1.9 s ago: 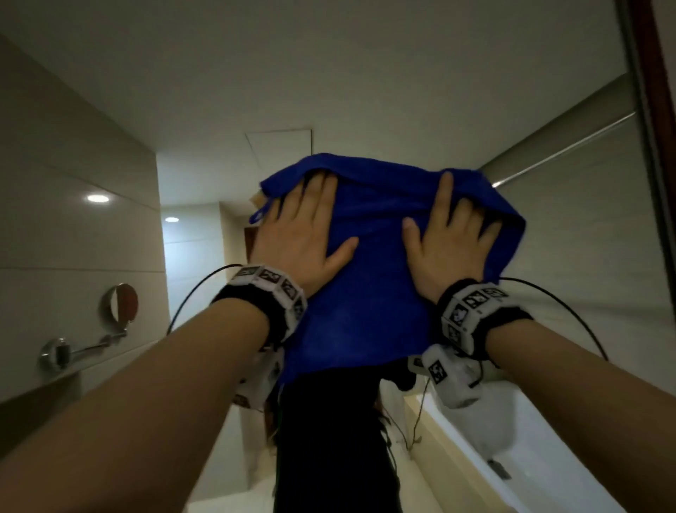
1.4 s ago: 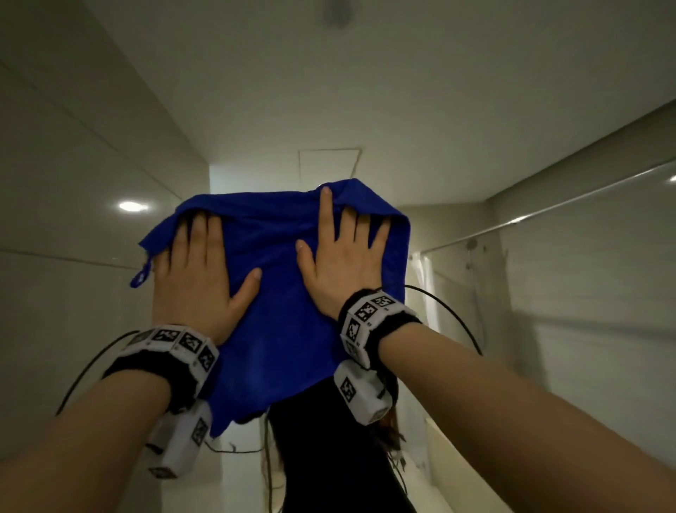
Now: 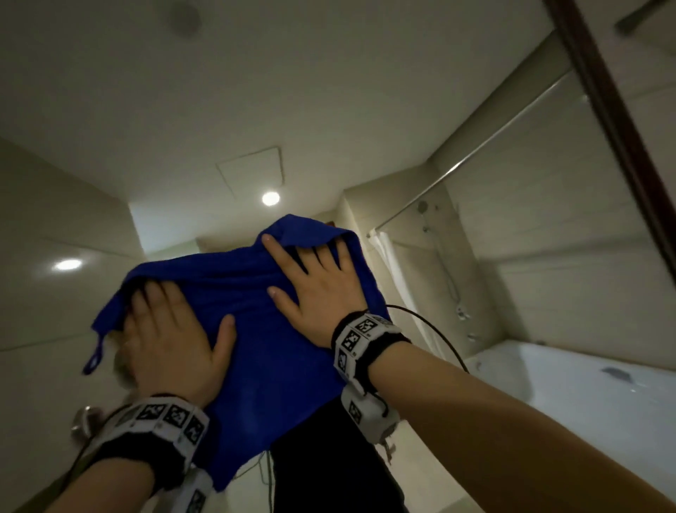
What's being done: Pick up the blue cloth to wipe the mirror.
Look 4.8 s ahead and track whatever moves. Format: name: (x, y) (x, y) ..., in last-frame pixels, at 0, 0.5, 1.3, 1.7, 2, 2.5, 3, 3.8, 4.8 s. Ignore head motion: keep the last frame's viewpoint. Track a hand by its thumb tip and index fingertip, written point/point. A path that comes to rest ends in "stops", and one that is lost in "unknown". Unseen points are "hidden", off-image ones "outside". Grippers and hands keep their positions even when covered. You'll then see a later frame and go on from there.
blue cloth: (259, 333) (496, 238) (603, 267) (497, 320) (312, 407) outside outside (423, 428) (655, 390)
left hand: (223, 317)/(166, 291) (493, 220)/(450, 190) (602, 244)/(582, 201) (493, 303)/(476, 252) (295, 389)/(275, 329) outside outside (406, 437)/(365, 410) (653, 403)/(628, 359)
right hand: (271, 288)/(272, 238) (501, 204)/(506, 163) (605, 247)/(609, 213) (504, 298)/(518, 261) (323, 369)/(340, 314) outside outside (437, 414)/(419, 363) (652, 395)/(642, 367)

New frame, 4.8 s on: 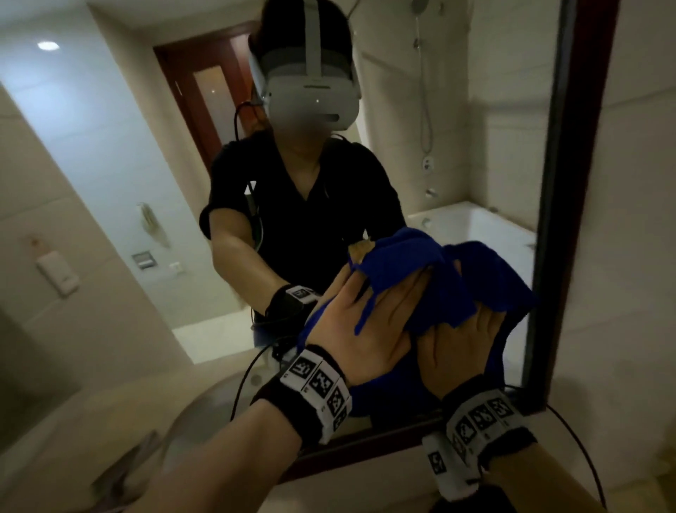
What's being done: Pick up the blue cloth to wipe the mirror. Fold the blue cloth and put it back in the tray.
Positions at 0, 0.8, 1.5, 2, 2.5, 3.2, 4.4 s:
blue cloth: (428, 307) outside outside (116, 485) (440, 399) (478, 421) outside
left hand: (408, 322)/(414, 267) outside outside outside (407, 448)/(421, 402) (408, 410)/(407, 411) outside
right hand: (425, 310)/(445, 275) outside outside (151, 511)/(116, 475) (472, 435)/(441, 396) (561, 439)/(532, 370) unknown

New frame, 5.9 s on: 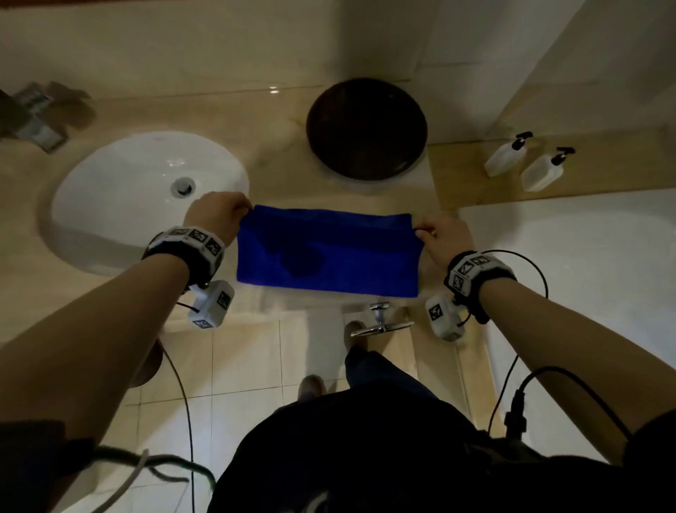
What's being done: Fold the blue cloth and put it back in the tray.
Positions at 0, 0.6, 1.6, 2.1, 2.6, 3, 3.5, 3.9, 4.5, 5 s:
blue cloth: (328, 252) (325, 250) (326, 249) (316, 244) (289, 252) (291, 243) (293, 248) (303, 243) (297, 250) (334, 215)
left hand: (241, 206)/(249, 211) (339, 243)/(336, 238) (415, 289)/(409, 283) (370, 270)/(364, 269) (244, 276)/(240, 281) (274, 259)/(267, 265) (329, 272)/(322, 268) (299, 261)/(299, 261) (278, 264)/(263, 269) (315, 226)/(306, 223)
right hand: (419, 229)/(415, 230) (401, 212)/(407, 208) (406, 215)/(411, 215) (372, 199)/(374, 195) (251, 206)/(251, 201) (288, 210)/(285, 209) (343, 223)/(331, 226) (314, 212)/(311, 217) (293, 225)/(288, 214) (348, 187)/(341, 177)

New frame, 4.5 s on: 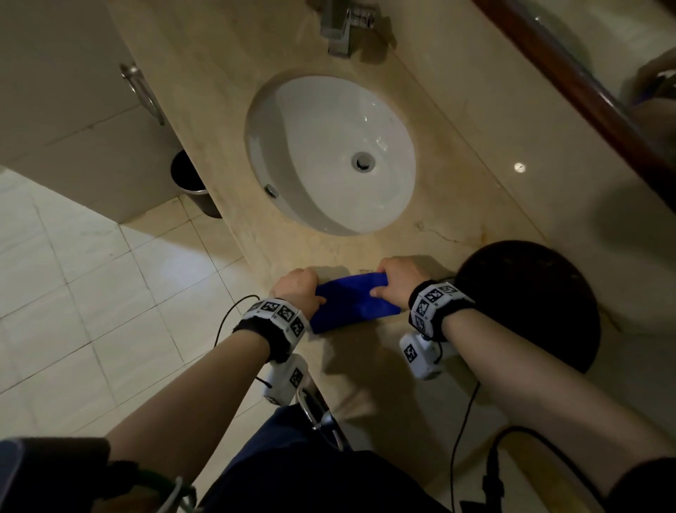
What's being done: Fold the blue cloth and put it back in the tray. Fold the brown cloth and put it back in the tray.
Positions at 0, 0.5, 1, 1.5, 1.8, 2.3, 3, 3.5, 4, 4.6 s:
blue cloth: (353, 300) (403, 326) (502, 344) (495, 353) (523, 353) (523, 353) hidden hidden hidden hidden
left hand: (324, 296)/(313, 283) (375, 320)/(374, 309) (494, 335)/(485, 312) (422, 277)/(418, 281) (307, 264)/(306, 267) (184, 205)/(191, 211) (169, 49)/(173, 58) outside (311, 3)/outside outside
right hand: (370, 290)/(380, 277) (436, 333)/(443, 320) (549, 349)/(557, 345) (515, 318)/(515, 299) (373, 285)/(365, 286) (266, 229)/(259, 232) (236, 87)/(231, 89) (291, 30)/(316, 25) (322, 4)/(333, 16) outside

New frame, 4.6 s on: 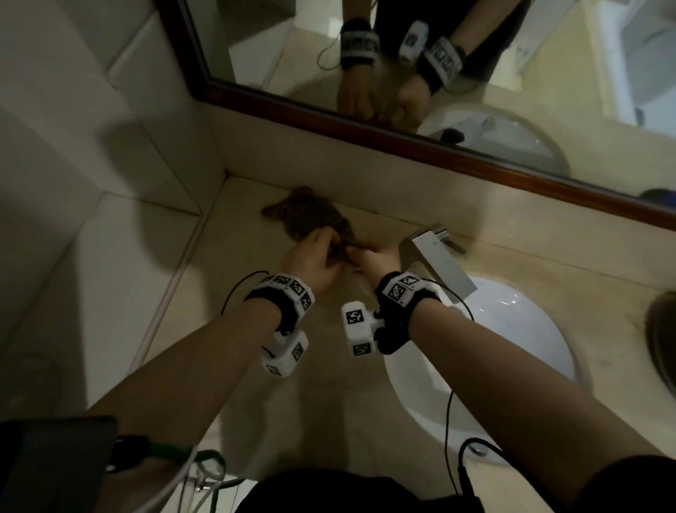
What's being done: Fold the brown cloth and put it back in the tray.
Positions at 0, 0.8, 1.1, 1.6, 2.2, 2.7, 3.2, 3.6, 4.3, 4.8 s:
brown ribbed cloth: (315, 220) (317, 285) (320, 291) (314, 291) (342, 174) (316, 296) (311, 393) (316, 399) (308, 338) (302, 335)
left hand: (344, 262)/(337, 243) (330, 278)/(322, 286) (311, 294)/(307, 281) (273, 312)/(271, 310) (215, 41)/(224, 43) (242, 281)/(238, 283) (232, 436)/(230, 430) (244, 430)/(241, 436) (244, 309)/(241, 306) (380, 351)/(373, 340)
right hand: (343, 251)/(345, 251) (345, 294)/(351, 300) (362, 284)/(362, 289) (383, 279)/(388, 280) (477, 74)/(483, 77) (395, 297)/(405, 298) (396, 445)/(381, 435) (398, 419)/(392, 421) (366, 290)/(362, 281) (355, 292)/(363, 289)

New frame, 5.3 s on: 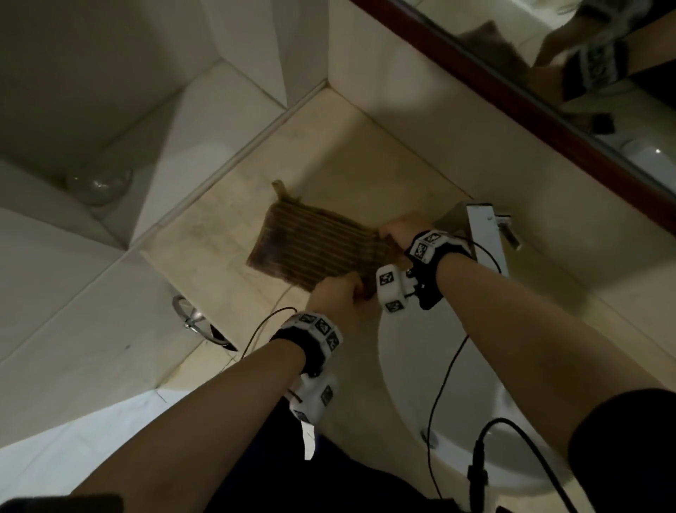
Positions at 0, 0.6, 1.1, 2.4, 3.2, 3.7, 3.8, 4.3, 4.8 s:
brown ribbed cloth: (322, 249) (275, 242) (289, 236) (278, 243) (501, 509) outside outside outside outside
left hand: (365, 296)/(360, 296) (233, 246)/(232, 248) (310, 283)/(304, 269) (265, 267)/(255, 268) outside/(467, 496) outside outside outside outside
right hand: (379, 234)/(389, 237) (288, 204)/(286, 200) (322, 223)/(335, 227) (295, 224)/(300, 227) outside/(559, 504) outside outside outside outside

